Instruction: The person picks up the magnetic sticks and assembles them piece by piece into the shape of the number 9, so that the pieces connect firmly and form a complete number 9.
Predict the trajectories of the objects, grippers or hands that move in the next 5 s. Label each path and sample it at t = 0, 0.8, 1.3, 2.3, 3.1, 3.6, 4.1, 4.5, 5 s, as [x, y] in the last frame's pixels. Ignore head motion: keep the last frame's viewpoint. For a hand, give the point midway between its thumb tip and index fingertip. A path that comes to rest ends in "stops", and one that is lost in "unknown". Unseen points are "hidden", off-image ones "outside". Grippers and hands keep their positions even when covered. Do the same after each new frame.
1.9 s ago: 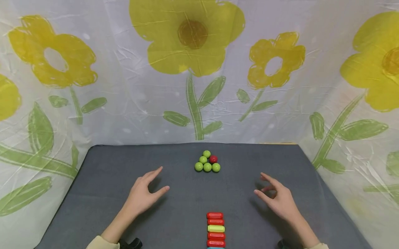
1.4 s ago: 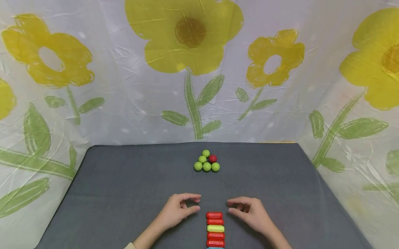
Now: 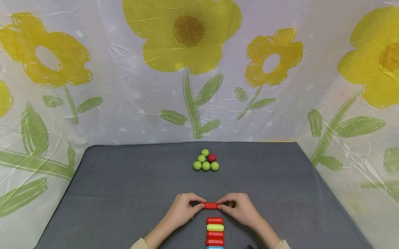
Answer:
red magnetic stick: [211, 205] [206, 192] stops
green magnetic ball: [214, 166] [214, 166] [214, 166] [214, 165] [216, 174] [222, 190] [221, 192] [218, 191] [218, 191]
left hand: [202, 202] [199, 189] stops
right hand: [212, 204] [208, 188] [215, 176] [211, 164] [212, 173] [217, 189] [216, 191] [213, 190] [213, 190]

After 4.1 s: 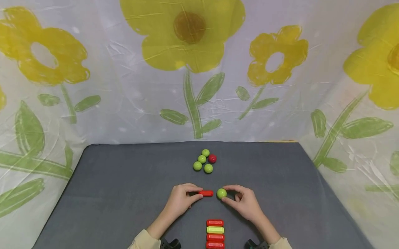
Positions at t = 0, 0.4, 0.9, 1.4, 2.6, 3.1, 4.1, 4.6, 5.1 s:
red magnetic stick: [206, 193] [206, 193] [206, 193] [207, 193] [210, 185] stops
green magnetic ball: [221, 194] [218, 192] [218, 193] [219, 193] [221, 184] stops
green magnetic ball: [198, 166] [198, 166] [198, 166] [198, 166] [198, 166] [198, 165] [196, 180] [199, 183] [199, 183]
left hand: [199, 191] [200, 191] [200, 191] [199, 191] [190, 169] [193, 164] [193, 178] [196, 182] [196, 182]
right hand: [216, 193] [213, 191] [213, 191] [213, 192] [215, 183] stops

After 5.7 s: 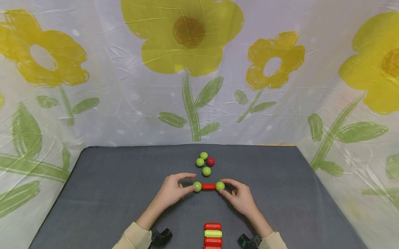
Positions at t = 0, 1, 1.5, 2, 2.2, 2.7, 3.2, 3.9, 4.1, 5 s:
red magnetic stick: [213, 226] [213, 226] [213, 227] [211, 221] [204, 210] [193, 202] [193, 198] [192, 199] [193, 199] [196, 200]
left hand: [192, 182] [211, 219] [210, 222] [207, 217] [200, 209] [190, 203] [188, 197] [188, 199] [189, 200] [192, 201]

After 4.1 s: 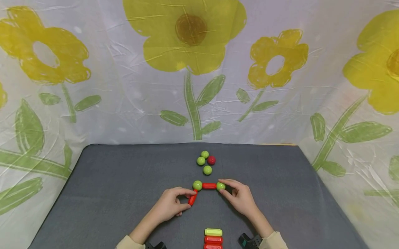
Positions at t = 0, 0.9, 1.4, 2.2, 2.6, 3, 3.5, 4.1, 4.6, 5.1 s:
red magnetic ball: [211, 160] [211, 160] [211, 160] [211, 160] [211, 160] [211, 160] [212, 160] [219, 180] [212, 201] [209, 204]
left hand: [190, 198] [193, 199] [190, 186] [196, 183] stops
right hand: [214, 184] [214, 185] [213, 185] [214, 184] [218, 167] [207, 157] [205, 158] [214, 180] [208, 198] [204, 202]

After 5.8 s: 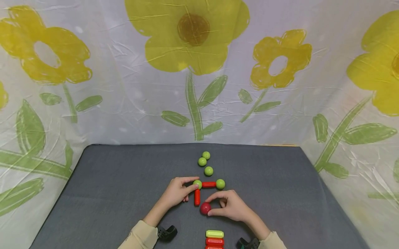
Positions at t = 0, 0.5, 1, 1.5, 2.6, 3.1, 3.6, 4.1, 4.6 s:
red magnetic ball: [206, 208] [202, 209] [201, 210] [196, 212] stops
yellow-green magnetic stick: [214, 234] [214, 234] [214, 234] [214, 234] [214, 234] [214, 234] [215, 234] [215, 233] [215, 217]
right hand: [202, 206] [199, 207] [198, 208] [200, 204] [215, 184] [213, 206] [214, 229] [213, 230] [213, 215]

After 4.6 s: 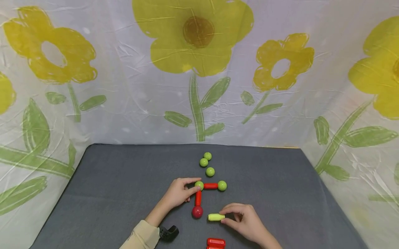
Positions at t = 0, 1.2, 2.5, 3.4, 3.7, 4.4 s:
right hand: [214, 216] [209, 211] [210, 210] [212, 229] [213, 234] [212, 236]

